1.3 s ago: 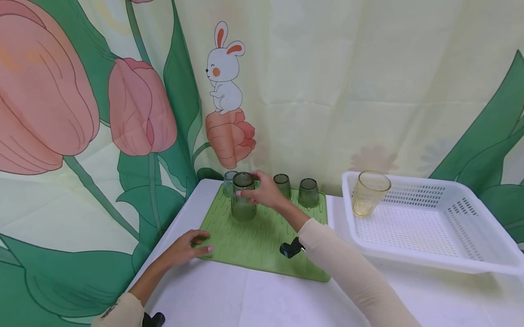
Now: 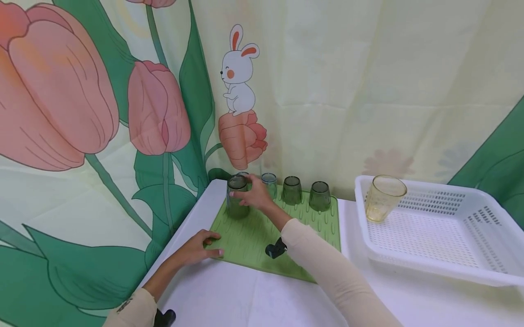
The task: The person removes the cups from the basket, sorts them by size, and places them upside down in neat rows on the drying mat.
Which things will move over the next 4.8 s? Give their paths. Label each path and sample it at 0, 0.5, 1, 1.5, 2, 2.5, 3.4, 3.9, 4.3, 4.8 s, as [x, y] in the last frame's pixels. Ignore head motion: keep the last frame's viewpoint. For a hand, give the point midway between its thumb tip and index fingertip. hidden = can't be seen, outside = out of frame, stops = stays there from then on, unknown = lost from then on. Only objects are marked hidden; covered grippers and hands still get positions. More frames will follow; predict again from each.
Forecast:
left hand: [224, 246] [224, 246] [224, 247] [224, 247] [224, 247] [225, 246] [260, 243] [284, 239] [298, 231] [314, 221]
right hand: [239, 184] [235, 186] [234, 187] [237, 187] [250, 194] [271, 212] [340, 237] [377, 218] [403, 193] [405, 188]

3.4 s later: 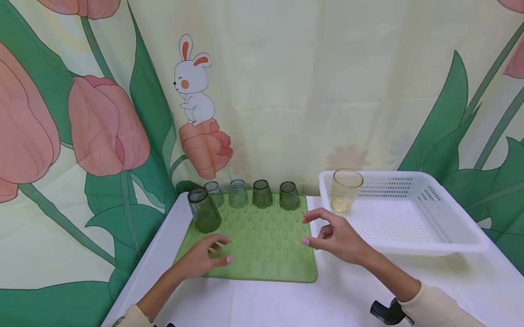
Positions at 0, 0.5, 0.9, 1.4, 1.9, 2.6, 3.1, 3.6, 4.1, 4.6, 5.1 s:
tall yellow glass: [345, 191] [345, 191] [345, 191] [345, 191] [345, 192] [345, 193] [346, 194] [348, 199] [352, 200] [355, 200] [350, 205]
left hand: [234, 251] [257, 243] [269, 233] [283, 221] [286, 215] [292, 214] [290, 215] [292, 216] [292, 215] [295, 213] [304, 215]
right hand: [307, 233] [339, 210] [359, 183] [362, 179] [360, 182] [356, 183] [355, 185] [355, 189] [359, 189] [363, 188] [358, 196]

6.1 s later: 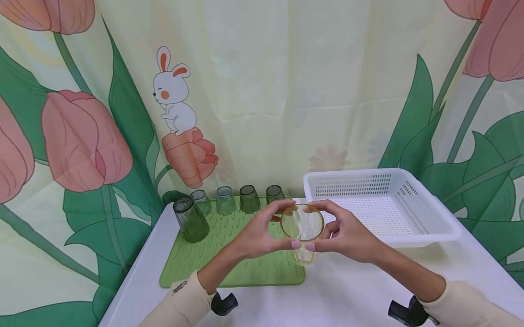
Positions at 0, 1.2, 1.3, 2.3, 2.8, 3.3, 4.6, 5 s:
tall yellow glass: [303, 233] [292, 231] [292, 232] [293, 232] [293, 232] [277, 230] [233, 214] [228, 213]
left hand: [301, 223] [291, 220] [291, 221] [273, 227] [268, 234] [256, 242] [219, 256] [215, 257]
right hand: [311, 229] [292, 252] [288, 255] [314, 243] [317, 234] [295, 219] [234, 200] [230, 201]

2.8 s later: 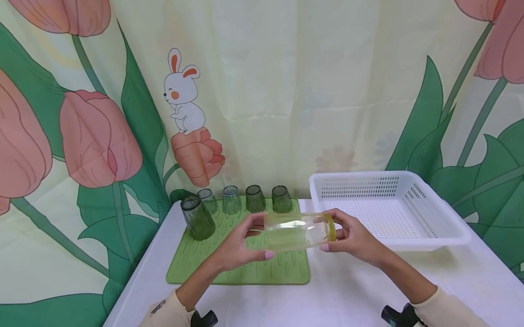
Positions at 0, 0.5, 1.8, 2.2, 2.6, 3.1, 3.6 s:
tall yellow glass: [299, 232] [282, 230] [239, 213] [234, 212] stops
left hand: [274, 234] [261, 241] [224, 254] [221, 255] [223, 255] [225, 255] [231, 249]
right hand: [322, 234] [300, 219] [241, 199] [236, 200] [233, 202] [232, 202] [241, 201]

